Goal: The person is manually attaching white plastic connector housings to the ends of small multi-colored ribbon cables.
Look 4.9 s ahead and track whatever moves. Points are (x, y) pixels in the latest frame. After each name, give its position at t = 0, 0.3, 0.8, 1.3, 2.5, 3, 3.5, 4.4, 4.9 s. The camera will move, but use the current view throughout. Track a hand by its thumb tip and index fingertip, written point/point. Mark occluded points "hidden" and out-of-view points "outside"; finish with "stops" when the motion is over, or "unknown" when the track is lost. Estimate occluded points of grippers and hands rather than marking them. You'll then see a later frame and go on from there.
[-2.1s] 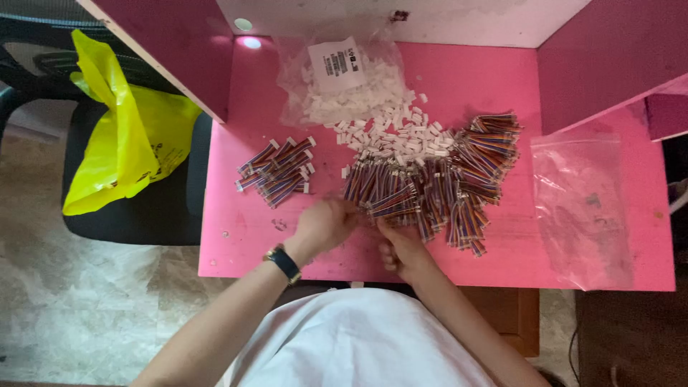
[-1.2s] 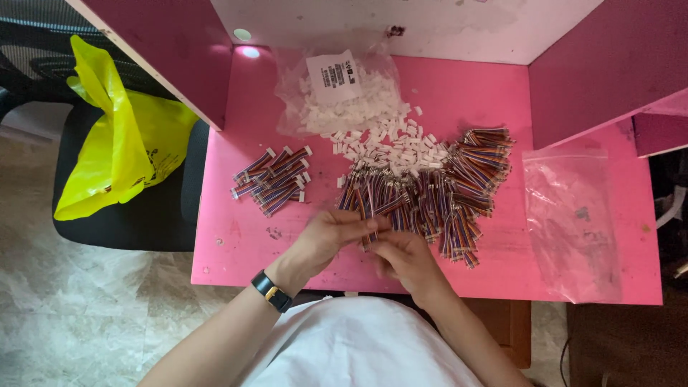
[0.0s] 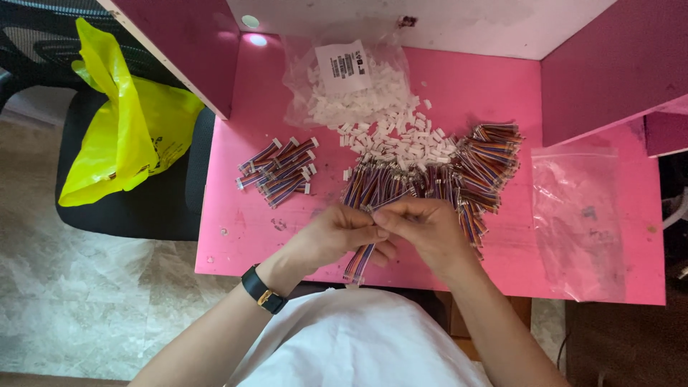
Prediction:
multi-colored ribbon cable: (361, 255) (364, 243) (352, 250) (355, 261) (340, 249) (345, 247) (346, 236) (346, 226) (351, 221)
white connector housing: hidden hidden (382, 228) (388, 247) (380, 239) (383, 231) (377, 237) (377, 228) (376, 220)
left hand: (386, 234)/(381, 246) (386, 220)/(390, 236) (375, 237)/(381, 245) (378, 257)/(383, 267) (367, 245)/(368, 252) (364, 232)/(373, 236) (365, 237)/(371, 246) (364, 221)/(372, 220) (373, 222)/(370, 221)
right hand: (377, 217)/(378, 225) (387, 205)/(386, 210) (391, 233)/(381, 208) (387, 242)/(371, 220) (394, 243)/(383, 228) (387, 234)/(383, 223) (379, 241)/(376, 230) (384, 231)/(380, 223) (384, 225)/(381, 217)

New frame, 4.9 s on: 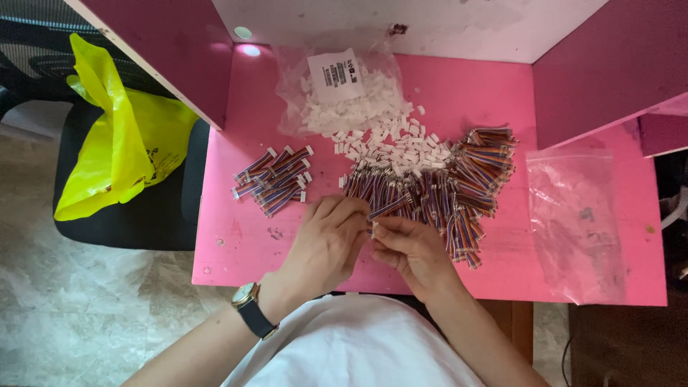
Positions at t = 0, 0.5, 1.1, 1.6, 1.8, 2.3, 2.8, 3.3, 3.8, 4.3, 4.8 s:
multi-colored ribbon cable: (349, 228) (331, 220) (311, 211) (283, 217) stops
multi-colored ribbon cable: hidden hidden hidden hidden (362, 189) (355, 200) (332, 206) (330, 244) (326, 257) (324, 252) (319, 260)
handful of white connector housings: hidden (450, 164) (442, 140) (455, 127) (439, 139) (390, 220) (373, 237) (393, 221) (389, 223) (394, 235) (389, 246)
white connector housing: (373, 227) (354, 214) (336, 202) (302, 204) stops
left hand: (367, 232)/(365, 230) (306, 194)/(303, 185) (336, 206)/(337, 199) (376, 204)/(379, 211) (358, 198)/(365, 196) (344, 212)/(349, 200) (332, 207)/(344, 208) (342, 239)/(346, 258) (342, 246)/(353, 251) (339, 230)/(353, 240) (337, 247)/(356, 242)
right hand: (380, 233)/(377, 225) (416, 157)/(439, 136) (421, 129)/(428, 115) (467, 106)/(457, 102) (447, 113)/(437, 106) (360, 220)/(355, 221) (342, 240)/(336, 238) (355, 215)/(356, 233) (350, 217)/(351, 225) (361, 214)/(353, 219) (373, 220)/(357, 213)

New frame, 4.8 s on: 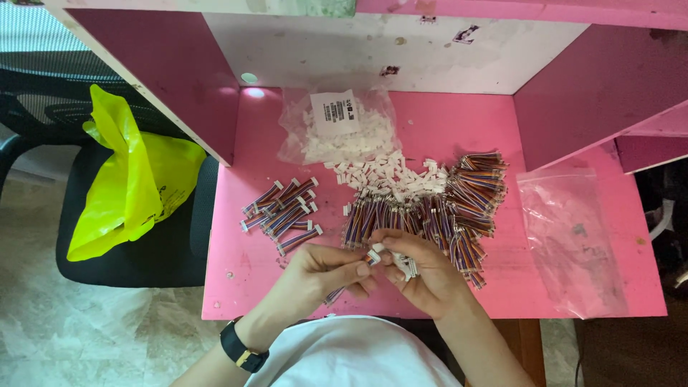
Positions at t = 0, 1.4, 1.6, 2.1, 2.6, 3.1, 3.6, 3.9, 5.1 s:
multi-colored ribbon cable: (346, 282) (332, 281) (334, 279) (335, 277) (350, 268) (359, 260) (353, 259) (358, 251) (297, 216)
handful of white connector housings: (405, 266) (413, 281) (417, 279) (417, 282) (415, 279) (407, 261) (400, 261) (405, 255) (429, 254)
left hand: (363, 269)/(378, 264) (356, 279)/(360, 286) (357, 272)/(359, 277) (359, 273)/(366, 275) (361, 277)/(363, 276) (351, 262)/(354, 273) (355, 259)/(352, 276) (360, 255)/(354, 272) (314, 216)/(306, 210)
right hand: (390, 243)/(374, 236) (387, 270)/(372, 257) (386, 268)/(373, 251) (385, 269)/(374, 252) (380, 267)/(373, 254) (375, 264)/(372, 248) (370, 265)/(367, 252) (374, 257)/(372, 242) (430, 216)/(412, 226)

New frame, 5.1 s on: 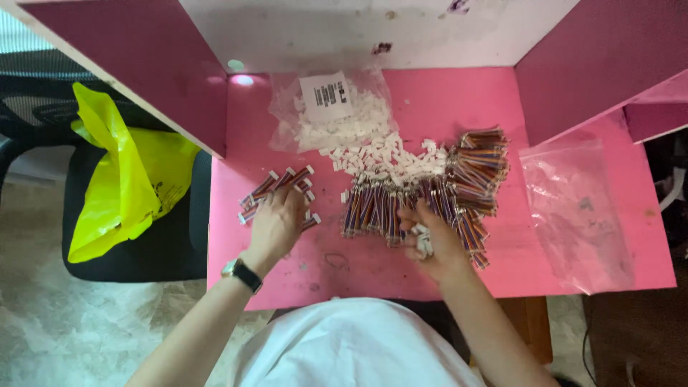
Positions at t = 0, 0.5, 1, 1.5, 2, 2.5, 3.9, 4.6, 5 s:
multi-colored ribbon cable: hidden (359, 227) (376, 239) (358, 237) (356, 264) (337, 243) (322, 262) (327, 260) (341, 240)
handful of white connector housings: (423, 241) (387, 262) (403, 264) (409, 248) (417, 229) (406, 239) (411, 258) (408, 245) (403, 239)
left hand: (303, 209)/(295, 202) (367, 244)/(347, 240) (380, 237)/(376, 235) (372, 219)/(380, 222) (379, 240)/(384, 248) (354, 224)/(364, 233) (359, 254)/(362, 258) (357, 255)/(359, 257) (359, 244)/(364, 254)
right hand: (422, 202)/(404, 213) (371, 233)/(370, 246) (385, 242)/(384, 255) (395, 238)/(398, 257) (383, 218)/(379, 226) (400, 213)/(379, 209) (386, 252)/(371, 235) (379, 254)/(372, 238) (370, 250)/(372, 234)

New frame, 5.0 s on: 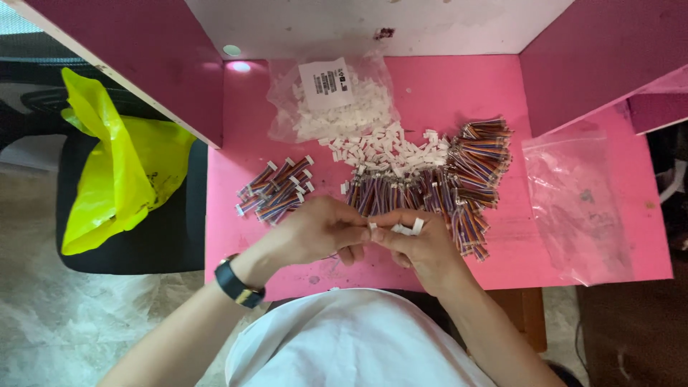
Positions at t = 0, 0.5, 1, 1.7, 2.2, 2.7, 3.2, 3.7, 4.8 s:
multi-colored ribbon cable: (346, 228) (346, 230) (341, 229) (275, 193) stops
multi-colored ribbon cable: hidden hidden hidden hidden (377, 209) (364, 213) (361, 205) (359, 212) (352, 246)
handful of white connector housings: (407, 229) (405, 230) (403, 239) (411, 247) (412, 252) (414, 246) (414, 241) (403, 252) hidden
white connector housing: (372, 228) (370, 229) (366, 228) (301, 189) stops
left hand: (362, 233)/(367, 243) (357, 237)/(358, 250) (349, 227)/(351, 241) (355, 233)/(343, 235) (385, 219)/(379, 221) (360, 201)/(376, 195) (354, 187)/(375, 186) (347, 176)/(368, 179) (372, 218)/(380, 225)
right hand: (373, 239)/(375, 224) (372, 241)/(371, 225) (369, 234)/(367, 219) (393, 217)/(386, 223) (392, 227)/(387, 232) (376, 247)/(374, 258) (380, 241)/(382, 248) (371, 252)/(372, 264) (391, 206)/(381, 207)

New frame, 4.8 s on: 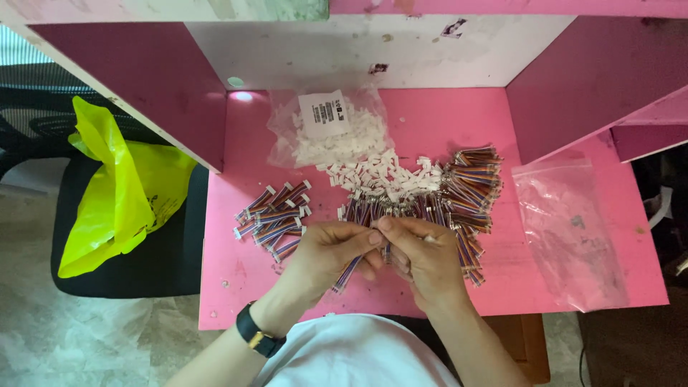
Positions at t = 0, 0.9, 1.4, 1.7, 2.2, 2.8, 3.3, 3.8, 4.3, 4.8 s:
multi-colored ribbon cable: (353, 264) (345, 278) (346, 273) (332, 282) (331, 281) (345, 271) (344, 269) (350, 257) (352, 254) (366, 237)
handful of white connector housings: hidden (407, 278) (414, 274) (418, 280) (419, 280) (415, 262) (416, 257) (411, 257) (405, 257) (416, 263)
white connector housing: hidden (377, 255) (381, 263) (381, 268) (379, 268) (376, 265) (381, 256) (379, 257) (373, 256) (388, 235)
left hand: (372, 238)/(379, 245) (369, 264)/(376, 272) (376, 279)/(380, 286) (364, 281)/(367, 290) (367, 279)/(364, 290) (365, 274)/(365, 281) (361, 258)/(371, 269) (363, 261)/(372, 268) (359, 261)/(361, 274) (372, 247)/(373, 242)
right hand: (390, 227)/(380, 227) (387, 254)/(371, 245) (390, 269)/(379, 248) (392, 272)/(378, 261) (393, 274)/(378, 261) (382, 271)/(375, 260) (384, 264)/(381, 248) (379, 265)/(378, 251) (374, 266)/(370, 252) (395, 233)/(382, 228)

